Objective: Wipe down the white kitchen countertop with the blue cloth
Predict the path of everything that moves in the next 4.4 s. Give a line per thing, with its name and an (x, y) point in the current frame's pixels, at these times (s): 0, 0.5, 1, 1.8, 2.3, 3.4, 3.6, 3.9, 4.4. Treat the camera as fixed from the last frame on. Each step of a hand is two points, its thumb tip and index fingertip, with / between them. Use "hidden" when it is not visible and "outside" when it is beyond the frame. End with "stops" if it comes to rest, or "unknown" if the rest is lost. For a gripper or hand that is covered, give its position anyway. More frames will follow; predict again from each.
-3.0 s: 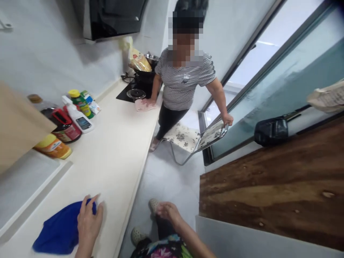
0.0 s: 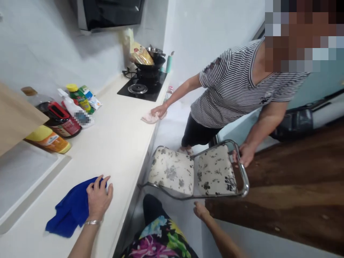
blue cloth: (74, 206) (86, 187) (76, 202) (75, 198) (80, 196) (108, 131) (125, 142) (126, 147) (122, 139)
left hand: (111, 184)/(110, 178) (111, 185)/(111, 176) (105, 186)/(108, 179) (108, 181)/(109, 177) (75, 181)/(75, 174) (85, 141)/(92, 133) (111, 162)/(112, 151) (103, 164)/(97, 158) (103, 166)/(97, 160)

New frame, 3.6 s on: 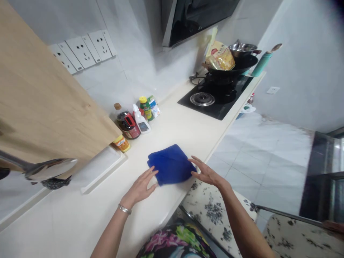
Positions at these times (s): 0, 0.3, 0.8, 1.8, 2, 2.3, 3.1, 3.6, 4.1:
blue cloth: (171, 165) (170, 165) (168, 153) (170, 139) (172, 131) (171, 139) (141, 178) (120, 203) (119, 228)
left hand: (154, 184)/(158, 171) (147, 174)/(144, 165) (147, 175)/(144, 166) (147, 178)/(144, 168) (147, 178)/(144, 167) (147, 179)/(144, 169) (103, 232)/(102, 220) (101, 253)/(103, 241) outside
right hand: (189, 169)/(185, 158) (163, 165)/(165, 155) (162, 155)/(162, 146) (166, 140)/(165, 134) (167, 133)/(167, 126) (166, 142)/(166, 134) (137, 185)/(132, 174) (116, 213)/(108, 204) (116, 249)/(105, 236)

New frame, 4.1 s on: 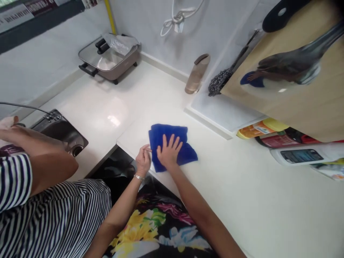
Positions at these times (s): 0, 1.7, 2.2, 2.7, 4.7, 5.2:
blue cloth: (171, 145) hidden (233, 183) (236, 224) (247, 214) (233, 177)

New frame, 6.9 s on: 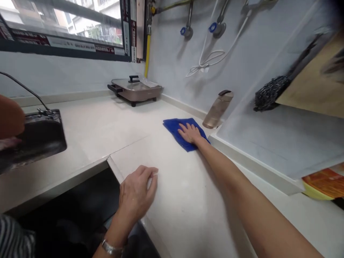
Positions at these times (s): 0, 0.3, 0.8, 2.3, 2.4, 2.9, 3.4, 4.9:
blue cloth: (185, 133) (189, 125) (137, 135) outside (183, 256) (138, 172) outside hidden
left hand: (153, 176)/(157, 173) (155, 180)/(160, 177) (151, 176)/(153, 168) outside outside/(154, 250) (119, 188)/(116, 171) outside unknown
right hand: (178, 129)/(181, 124) (178, 121)/(184, 118) (126, 137)/(129, 128) outside/(175, 255) outside/(153, 218) (121, 181)/(123, 157) outside/(171, 239) unknown

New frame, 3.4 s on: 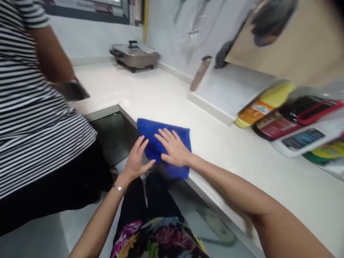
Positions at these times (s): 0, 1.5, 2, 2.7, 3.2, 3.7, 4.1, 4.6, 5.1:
blue cloth: (164, 147) (252, 225) (242, 155) (241, 163) (304, 184) (300, 180) (271, 198) (217, 152) (180, 112)
left hand: (154, 160)/(150, 140) (228, 208)/(238, 210) (179, 134)/(177, 136) (171, 123)/(169, 126) (167, 122)/(164, 125) (167, 122)/(165, 125) (169, 122)/(166, 124) (173, 125)/(172, 130) (170, 128)/(172, 131)
right hand: (161, 156)/(156, 136) (254, 248)/(262, 211) (238, 152)/(244, 142) (241, 164)/(247, 153) (302, 180)/(309, 173) (297, 179)/(310, 175) (266, 198)/(276, 180) (213, 155)/(211, 140) (177, 113)/(177, 105)

